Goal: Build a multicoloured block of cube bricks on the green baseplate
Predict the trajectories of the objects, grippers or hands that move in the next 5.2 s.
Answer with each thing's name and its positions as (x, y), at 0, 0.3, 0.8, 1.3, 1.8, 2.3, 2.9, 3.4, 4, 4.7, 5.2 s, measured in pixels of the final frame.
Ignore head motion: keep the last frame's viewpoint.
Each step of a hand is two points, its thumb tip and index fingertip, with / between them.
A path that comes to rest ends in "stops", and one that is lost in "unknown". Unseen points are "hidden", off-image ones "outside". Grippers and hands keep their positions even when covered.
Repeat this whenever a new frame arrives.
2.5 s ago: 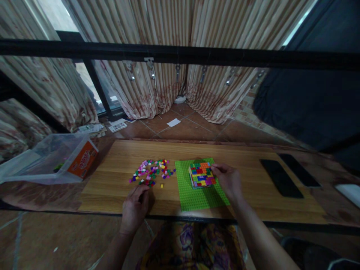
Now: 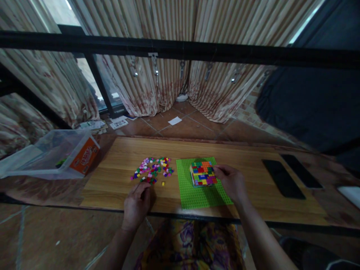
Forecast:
yellow cube brick: (163, 184) (163, 184) (163, 184) (163, 184) (163, 184) (163, 184) (163, 184) (163, 184) (163, 184) (163, 185) (177, 189)
purple cube brick: hidden hidden hidden hidden hidden hidden (155, 183) (170, 183) (205, 190) (185, 181) (172, 176)
left hand: (148, 190)/(151, 188) (148, 190)/(150, 188) (148, 190)/(151, 187) (148, 190)/(150, 188) (147, 190)/(151, 188) (145, 192)/(149, 189) (139, 187)/(142, 182) (141, 186)/(143, 182) (141, 186)/(143, 184) (147, 188)/(149, 184) (145, 190)/(147, 185)
right hand: (214, 168)/(212, 169) (214, 169)/(213, 168) (213, 168)/(212, 168) (216, 171)/(214, 170) (200, 194)/(195, 184) (201, 185)/(201, 179) (158, 185)/(155, 183) (173, 186)/(168, 184) (209, 194)/(204, 188) (166, 185)/(161, 183) (178, 189)/(176, 191)

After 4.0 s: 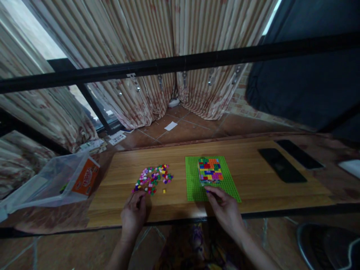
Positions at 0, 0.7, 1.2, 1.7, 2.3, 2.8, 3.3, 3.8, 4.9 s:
yellow cube brick: (164, 191) (165, 192) (179, 194) (208, 171) (201, 168) hidden hidden hidden hidden
purple cube brick: (206, 191) (186, 185) (173, 181) stops
left hand: (145, 196)/(147, 194) (151, 198)/(152, 193) (149, 200)/(150, 194) (192, 181)/(195, 175) (199, 179)/(204, 169) (200, 181)/(203, 168) (201, 182)/(203, 168) (171, 199)/(176, 190) (165, 201)/(169, 195)
right hand: (210, 194)/(205, 188) (168, 192)/(164, 191) (180, 194)/(178, 196) (209, 170)/(206, 172) (204, 169)/(201, 168) (203, 165)/(206, 159) (201, 165)/(203, 160) (195, 186)/(191, 185) (167, 174)/(163, 175)

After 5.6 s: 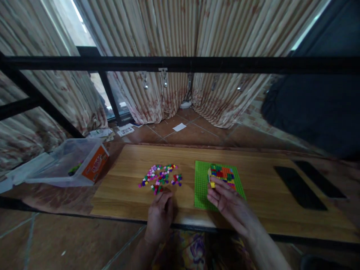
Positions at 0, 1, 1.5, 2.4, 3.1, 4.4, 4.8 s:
yellow cube brick: (213, 184) (235, 178) (232, 178) hidden hidden (231, 175) (231, 175)
left hand: (170, 199)/(175, 196) (214, 187)/(219, 178) (225, 186)/(229, 177) (228, 187)/(234, 177) (226, 187)/(232, 177) (192, 204)/(196, 196) (192, 205)/(197, 199)
right hand: (215, 187)/(211, 180) (236, 179)/(232, 179) (235, 177)/(230, 178) (237, 174)/(234, 176) (237, 175)/(234, 176) (193, 183)/(187, 181) (176, 168)/(173, 167)

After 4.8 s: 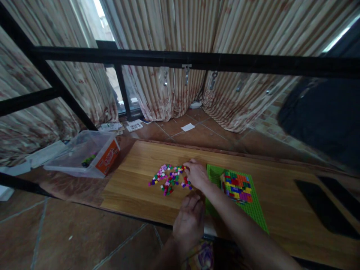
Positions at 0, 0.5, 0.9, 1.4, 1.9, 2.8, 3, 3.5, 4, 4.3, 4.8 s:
yellow cube brick: (184, 167) (196, 183) (245, 199) (231, 183) (230, 181) hidden hidden hidden hidden hidden hidden
left hand: (202, 210)/(207, 205) (201, 208)/(207, 202) (202, 206)/(206, 202) (219, 196)/(224, 182) (223, 195)/(230, 181) (224, 194)/(231, 182) (223, 195)/(230, 183) (204, 202)/(217, 182) (156, 189)/(154, 177) (156, 190)/(156, 177) (157, 192)/(159, 178)
right hand: (186, 169)/(182, 168) (197, 184)/(193, 183) (247, 201)/(242, 198) (234, 183)/(228, 182) (234, 185)/(229, 179) (238, 188)/(232, 182) (237, 187)/(232, 182) (262, 202)/(256, 196) (203, 210)/(196, 208) (189, 175)/(185, 171) (191, 170)/(186, 170)

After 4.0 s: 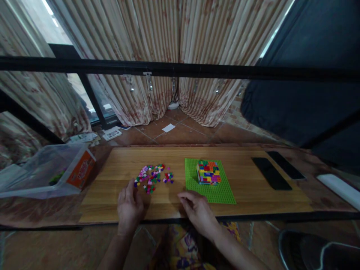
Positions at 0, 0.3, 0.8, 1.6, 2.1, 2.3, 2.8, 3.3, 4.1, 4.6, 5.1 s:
yellow cube brick: hidden hidden (166, 171) (159, 181) (161, 195) (161, 195) (163, 195) (163, 197) (162, 189) (165, 189) (167, 191)
left hand: (139, 192)/(136, 180) (139, 193)/(138, 180) (140, 194)/(141, 180) (149, 191)/(148, 184) (161, 192)/(162, 194) (161, 191)/(161, 193) (163, 192)/(164, 193) (164, 193)/(164, 196) (163, 191)/(163, 191) (166, 192)/(165, 192) (166, 191)/(170, 188)
right hand: (183, 199)/(177, 199) (169, 171)/(165, 169) (172, 167)/(167, 168) (162, 183)/(159, 181) (161, 193)/(161, 192) (165, 189)/(165, 188) (166, 190)/(165, 192) (163, 192)/(164, 198) (162, 191)/(162, 191) (164, 191)/(164, 190) (166, 186)/(167, 191)

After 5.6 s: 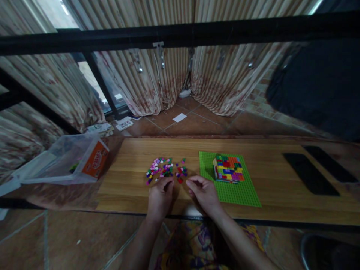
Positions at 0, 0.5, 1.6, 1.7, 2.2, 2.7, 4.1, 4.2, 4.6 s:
yellow cube brick: (187, 181) (186, 184) (224, 190) (229, 191) (237, 185) (230, 167) (230, 169) (230, 168) (232, 170)
left hand: (173, 182)/(176, 181) (150, 180)/(152, 176) (221, 194)/(225, 193) (226, 194)/(230, 194) (237, 185)/(241, 186) (228, 168)/(232, 168) (230, 166)/(231, 172) (230, 167)/(231, 172) (210, 175)/(214, 171)
right hand: (186, 181)/(187, 184) (184, 184)/(185, 186) (229, 192)/(224, 190) (234, 193)/(230, 192) (255, 185)/(248, 185) (250, 173)/(245, 172) (233, 164)/(234, 165) (233, 164)/(234, 165) (266, 171)/(262, 170)

